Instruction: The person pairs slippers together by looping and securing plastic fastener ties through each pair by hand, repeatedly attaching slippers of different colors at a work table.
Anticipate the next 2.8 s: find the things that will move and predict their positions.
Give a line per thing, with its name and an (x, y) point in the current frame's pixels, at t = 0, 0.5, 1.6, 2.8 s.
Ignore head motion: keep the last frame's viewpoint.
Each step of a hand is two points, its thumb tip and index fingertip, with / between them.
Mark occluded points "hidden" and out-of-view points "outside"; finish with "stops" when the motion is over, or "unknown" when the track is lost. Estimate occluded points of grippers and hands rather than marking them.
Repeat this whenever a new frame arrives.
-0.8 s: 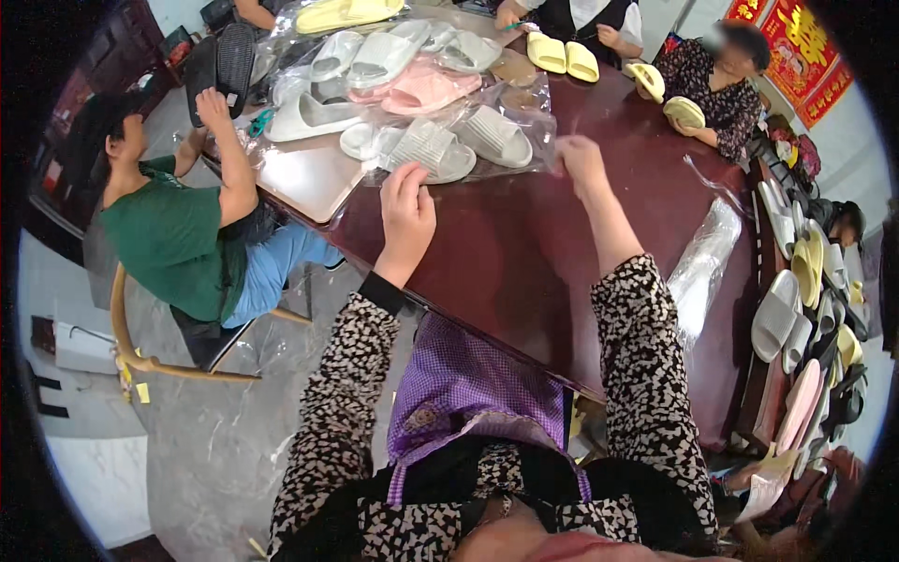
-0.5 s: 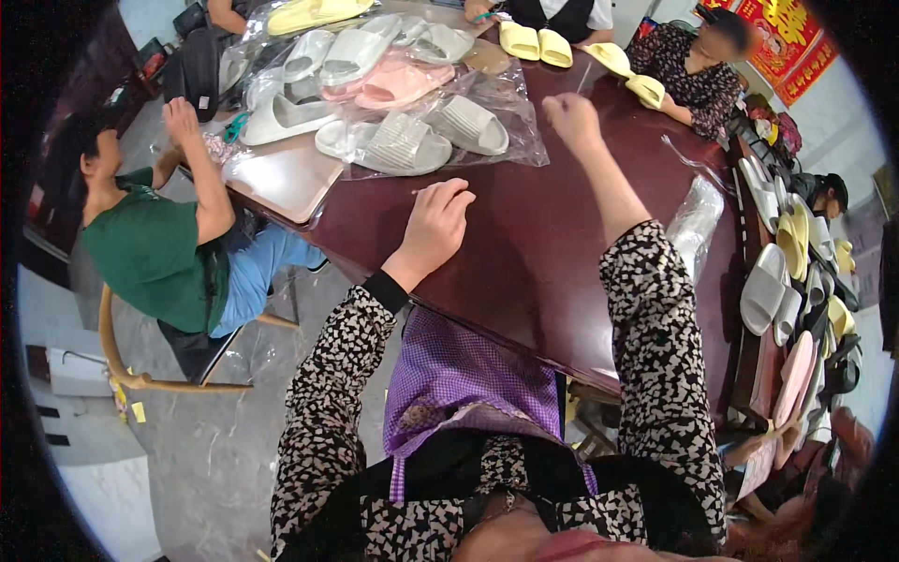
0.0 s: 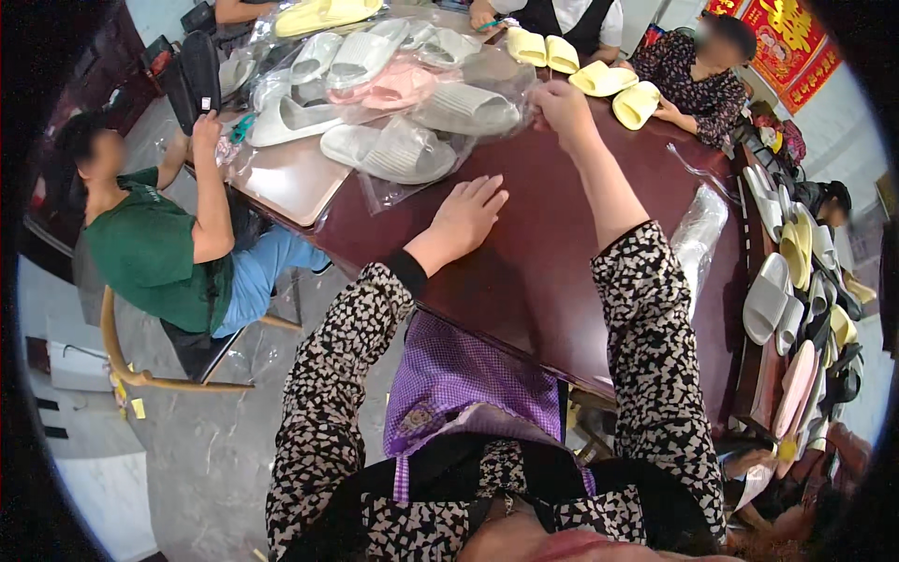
clear plastic bag: (447, 126) (485, 123) (515, 36) outside
grey ribbed slipper: (398, 152) (388, 159) (409, 181) (409, 181)
grey ribbed slipper: (466, 110) (466, 123) (479, 148) (479, 148)
thin plastic fastener tie: hidden hidden (614, 204) (599, 232)
left hand: (494, 212)/(507, 190) (485, 179)/(485, 150) outside (289, 12)/(280, 19)
right hand: (529, 92)/(528, 101) (565, 132)/(564, 140) (605, 231)/(590, 232) (586, 273)/(579, 275)

